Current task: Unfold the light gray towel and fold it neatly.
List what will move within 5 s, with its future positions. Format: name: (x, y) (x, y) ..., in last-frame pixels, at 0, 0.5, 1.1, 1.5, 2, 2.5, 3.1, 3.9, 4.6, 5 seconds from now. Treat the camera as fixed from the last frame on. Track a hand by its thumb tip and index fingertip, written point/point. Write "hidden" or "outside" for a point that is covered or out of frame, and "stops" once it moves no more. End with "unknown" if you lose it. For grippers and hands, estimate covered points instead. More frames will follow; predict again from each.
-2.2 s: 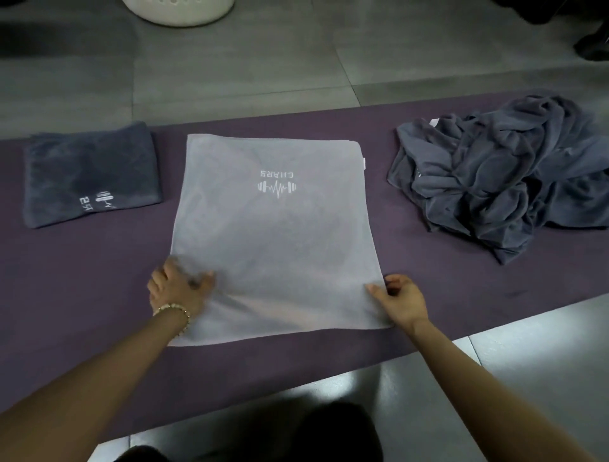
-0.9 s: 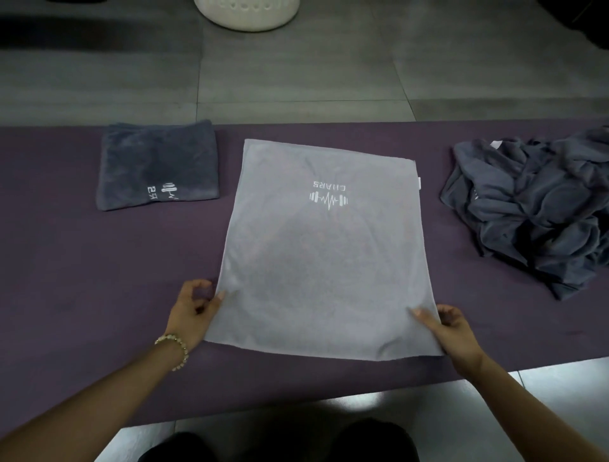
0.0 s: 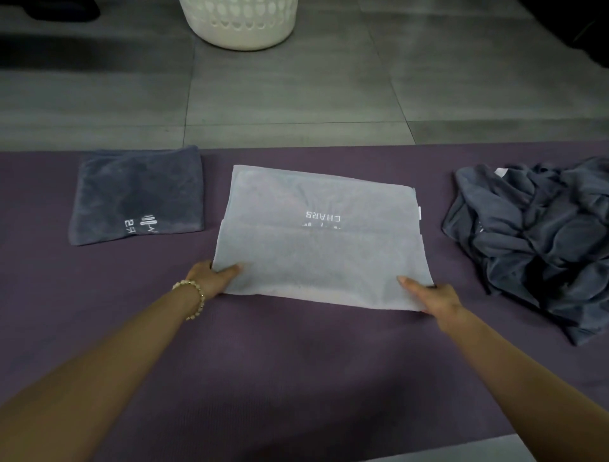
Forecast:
light gray towel: (324, 240) (312, 291) (312, 302) (317, 292) (315, 287) (314, 280) (312, 277) (311, 282) (356, 283) (358, 281)
left hand: (245, 264)/(233, 266) (219, 333)/(208, 350) (216, 301)/(212, 283) (210, 227)/(215, 237) (221, 246)/(217, 253) (213, 230)/(224, 239) (207, 283)/(204, 298) (220, 295)/(206, 295) (338, 289)/(335, 269) (365, 322)/(354, 287)
right hand: (398, 277)/(410, 283) (407, 352)/(409, 346) (394, 314)/(399, 299) (422, 250)/(415, 250) (407, 256)/(409, 263) (427, 253)/(424, 262) (405, 300)/(410, 317) (357, 328)/(363, 290) (418, 290)/(388, 302) (415, 296)/(416, 299)

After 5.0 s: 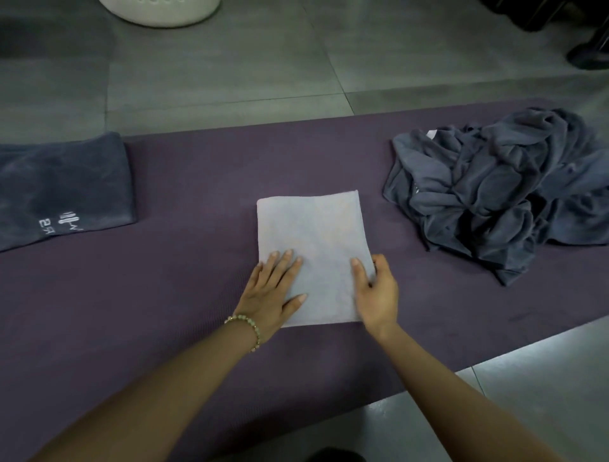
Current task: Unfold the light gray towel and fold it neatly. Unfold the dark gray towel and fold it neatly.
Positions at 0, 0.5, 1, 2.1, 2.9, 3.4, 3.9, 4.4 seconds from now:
light gray towel: (314, 257) (317, 266) (289, 234) (35, 138) (63, 188) stops
dark gray towel: hidden hidden hidden hidden hidden hidden (506, 220) (435, 225)
left hand: (306, 290)/(299, 260) (292, 229)/(255, 223) (294, 186)/(287, 194) outside (151, 218)/(150, 201) (347, 235)/(330, 216) (360, 248)/(346, 229) (373, 214)/(383, 249)
right hand: (354, 259)/(357, 263) (363, 271)/(371, 278) (352, 261)/(363, 288) outside (234, 208)/(242, 173) (434, 243)/(452, 220) (495, 231)/(534, 227) (353, 255)/(373, 270)

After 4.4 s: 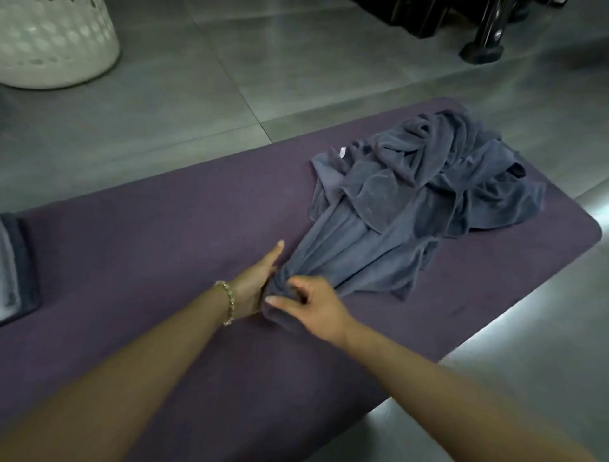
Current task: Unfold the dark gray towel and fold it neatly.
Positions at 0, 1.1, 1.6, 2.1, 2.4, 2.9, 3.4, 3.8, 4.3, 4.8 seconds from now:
dark gray towel: (347, 246) (297, 238) (232, 249) (85, 340) (52, 356) outside (27, 425) outside stops
dark gray towel: hidden (322, 247) (322, 247) (322, 247) (322, 247) (322, 247) (322, 247) (303, 260) (349, 212) (386, 202)
left hand: (286, 247)/(306, 279) (207, 262)/(225, 290) (51, 260)/(100, 275) outside outside outside (4, 347)/outside (152, 349)/(162, 341) (251, 182)/(250, 177) (196, 252)/(185, 241)
right hand: (267, 297)/(292, 307) (250, 266)/(268, 281) (238, 226)/(268, 234) outside outside/(25, 323) outside (58, 360)/(90, 315) (153, 387)/(185, 371) (331, 143)/(332, 138) (297, 201)/(311, 177)

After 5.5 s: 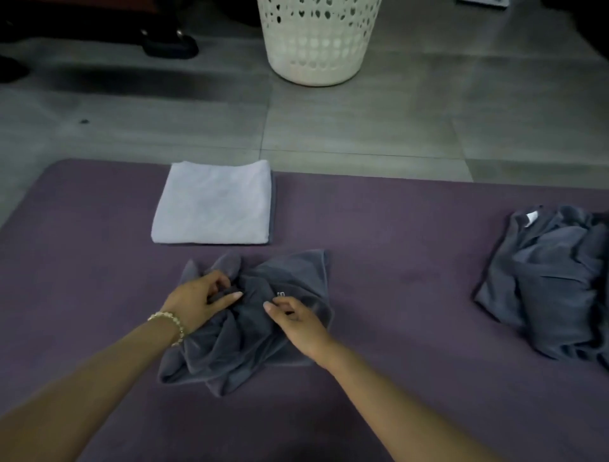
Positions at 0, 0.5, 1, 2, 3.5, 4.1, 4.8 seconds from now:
dark gray towel: (247, 322) (233, 328) outside hidden (371, 81) (319, 300) (318, 307)
left hand: (238, 294)/(228, 289) (181, 208)/(159, 250) unknown
right hand: (263, 303)/(270, 298) (150, 279)/(180, 263) unknown

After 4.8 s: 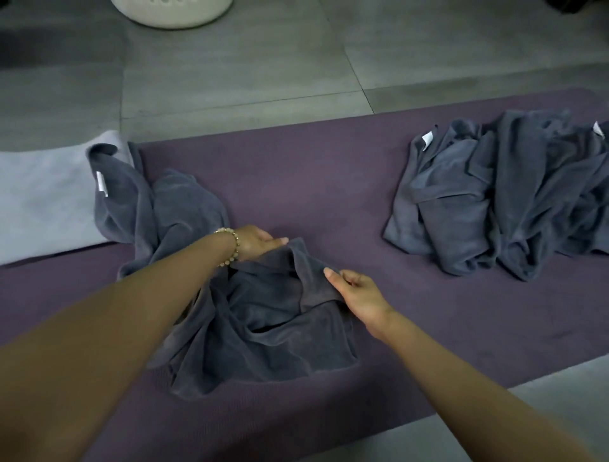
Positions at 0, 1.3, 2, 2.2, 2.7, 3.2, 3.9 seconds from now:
dark gray towel: (224, 291) (251, 245) (264, 256) (272, 254) (264, 264) (251, 273) (230, 308)
left hand: (288, 238)/(273, 252) (342, 281)/(325, 282) (356, 265)/(365, 278) (372, 291)/(366, 288) (335, 324)/(332, 308) (130, 327)/(127, 315) (88, 276)/(129, 291)
right hand: (325, 271)/(331, 292) (360, 292)/(371, 307) (393, 291)/(368, 298) (393, 302)/(387, 305) (399, 331)/(418, 296) (197, 318)/(217, 279) (97, 391)/(97, 422)

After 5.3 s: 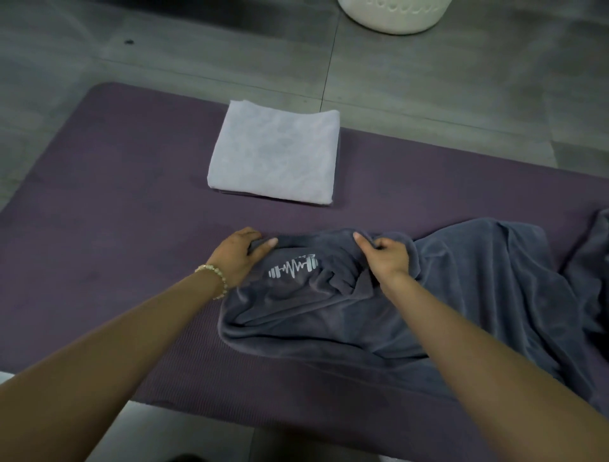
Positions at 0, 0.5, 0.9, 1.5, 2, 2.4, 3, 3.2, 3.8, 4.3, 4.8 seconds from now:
dark gray towel: (409, 305) (284, 278) (227, 297) (274, 278) (378, 309) (471, 340) (445, 312) (457, 307) (482, 333) (431, 320) (416, 315)
left hand: (274, 238)/(264, 252) (75, 200)/(106, 221) (29, 247)/(63, 259) (81, 305)/(78, 311) (301, 274)/(299, 250) (528, 317)/(519, 293) (538, 338)/(520, 322) (554, 345)/(532, 324) (498, 219)/(500, 240) (415, 222)/(425, 238) (422, 233)/(426, 255)
right hand: (354, 233)/(372, 253) (188, 119)/(201, 145) (105, 168)/(115, 150) (201, 302)/(201, 297) (376, 297)/(371, 297) (508, 345)/(502, 333) (600, 395)/(597, 401) (577, 412)/(593, 434) (557, 334)/(556, 316) (456, 281)/(456, 274) (423, 228)/(428, 239)

